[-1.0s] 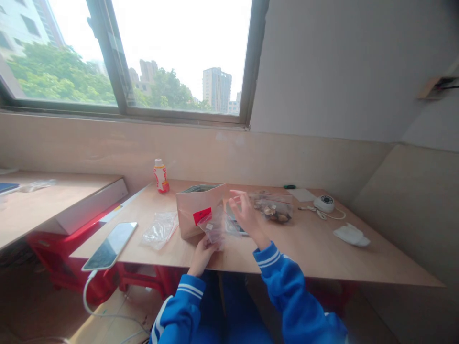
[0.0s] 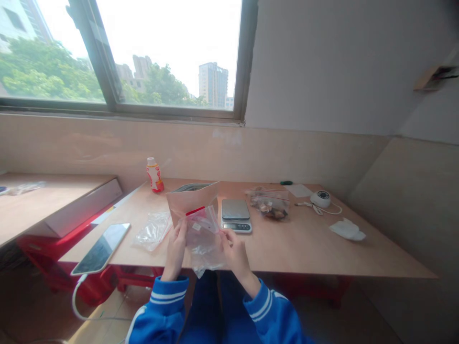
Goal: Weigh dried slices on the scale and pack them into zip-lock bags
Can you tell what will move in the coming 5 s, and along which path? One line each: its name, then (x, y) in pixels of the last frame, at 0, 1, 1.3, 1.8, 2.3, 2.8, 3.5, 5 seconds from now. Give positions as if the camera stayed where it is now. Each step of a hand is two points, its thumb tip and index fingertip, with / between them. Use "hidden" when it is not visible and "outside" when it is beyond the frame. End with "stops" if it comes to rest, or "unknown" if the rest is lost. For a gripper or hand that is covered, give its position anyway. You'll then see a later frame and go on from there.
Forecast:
clear zip-lock bag: (204, 241) (155, 228) (152, 231) stops
clear zip-lock bag: (273, 207) (274, 209) (278, 217) (233, 243) (224, 237) (238, 237) (226, 226) (214, 227)
left hand: (189, 221)/(194, 221) (154, 215)/(139, 214) (177, 226)/(175, 219) (228, 238)/(232, 248) (233, 236)/(234, 242) (244, 247)/(246, 256) (229, 236)/(227, 222) (224, 233)/(223, 225)
right hand: (222, 232)/(218, 236) (274, 203)/(276, 205) (278, 216)/(276, 220) (232, 238)/(229, 242) (234, 237)/(232, 240) (255, 227)/(252, 229) (234, 213)/(231, 211) (196, 187)/(187, 185)

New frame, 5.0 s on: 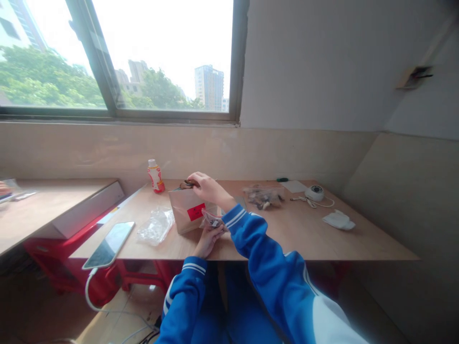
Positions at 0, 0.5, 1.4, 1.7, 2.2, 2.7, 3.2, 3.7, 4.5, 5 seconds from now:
dark dried slices: hidden hidden (216, 218) (215, 219) (217, 216) (207, 176) hidden hidden hidden hidden
right hand: (195, 184)/(187, 182) (216, 188)/(206, 190) (211, 227)/(210, 227) (212, 225)/(212, 227) (221, 221)/(212, 219) (209, 177)/(203, 172) (198, 188)/(189, 181) (231, 218)/(224, 219) (222, 221)/(221, 218) (225, 219)/(224, 215)

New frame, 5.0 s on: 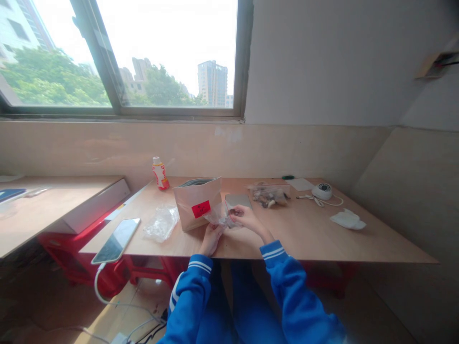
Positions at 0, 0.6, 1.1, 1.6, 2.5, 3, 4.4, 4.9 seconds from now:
clear zip-lock bag: (220, 218) (218, 215) (223, 216) (221, 220) (221, 223) (231, 224) (163, 222) (163, 220)
clear zip-lock bag: hidden hidden hidden hidden hidden hidden (281, 217) (263, 212)
dark dried slices: (232, 212) (200, 179) hidden hidden hidden hidden hidden hidden
left hand: (225, 224)/(224, 218) (223, 223)/(222, 220) (223, 223)/(222, 221) (223, 224)/(221, 220) (222, 223)/(222, 221) (225, 224)/(224, 221) (159, 215)/(147, 216) (224, 222)/(225, 219)
right hand: (230, 217)/(229, 214) (200, 179)/(197, 173) (230, 189)/(221, 187) unknown

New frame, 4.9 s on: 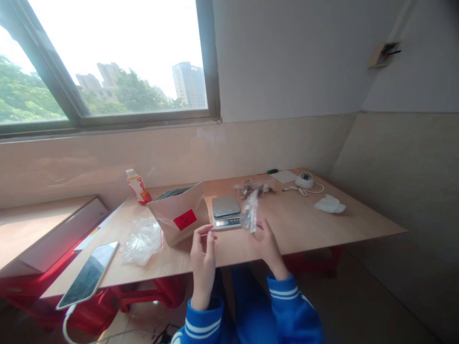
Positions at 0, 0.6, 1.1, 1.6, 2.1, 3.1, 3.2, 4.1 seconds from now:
clear zip-lock bag: (250, 212) (233, 273) (216, 254) (200, 237) (202, 239) (195, 245) (201, 242) (215, 235)
left hand: (209, 232)/(210, 228) (232, 252)/(225, 267) (212, 237)/(210, 246) (207, 235)/(208, 241) (210, 242)/(212, 248) (211, 248)/(214, 254) (207, 243)/(210, 250) (221, 234)/(222, 243)
right hand: (252, 231)/(253, 225) (243, 288)/(239, 292) (227, 254)/(221, 254) (214, 242)/(209, 240) (218, 241)/(213, 247) (220, 234)/(214, 236) (217, 236)/(212, 237) (224, 234)/(222, 235)

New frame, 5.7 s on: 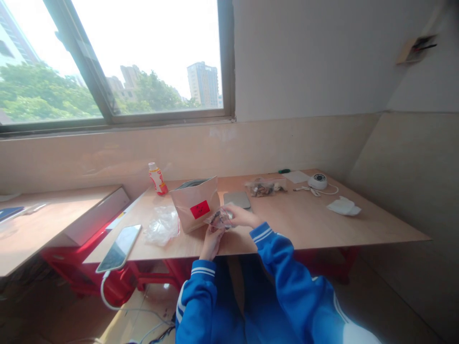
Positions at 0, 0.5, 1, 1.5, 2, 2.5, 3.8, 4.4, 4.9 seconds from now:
dark dried slices: hidden hidden (226, 203) (199, 176) hidden hidden hidden hidden hidden
dark dried slices: hidden hidden hidden hidden (225, 209) (226, 214) (200, 180) hidden hidden
left hand: (224, 226)/(220, 217) (221, 226)/(216, 220) (219, 223)/(217, 219) (219, 223)/(217, 220) (218, 223)/(216, 221) stops
right hand: (225, 224)/(218, 214) (224, 218)/(220, 215) (227, 205)/(228, 201) (196, 177)/(195, 174) (230, 206)/(220, 208) (227, 223)/(223, 219) (200, 180)/(196, 178) (214, 186)/(205, 186) (224, 212)/(224, 211)

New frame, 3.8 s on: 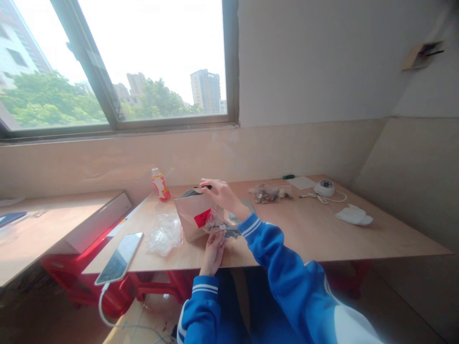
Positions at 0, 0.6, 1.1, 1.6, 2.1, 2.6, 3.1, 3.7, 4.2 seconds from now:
dark dried slices: hidden hidden hidden hidden (238, 214) (208, 173) (196, 183) hidden hidden
right hand: (205, 188)/(201, 186) (219, 194)/(210, 194) (229, 221)/(229, 219) unknown

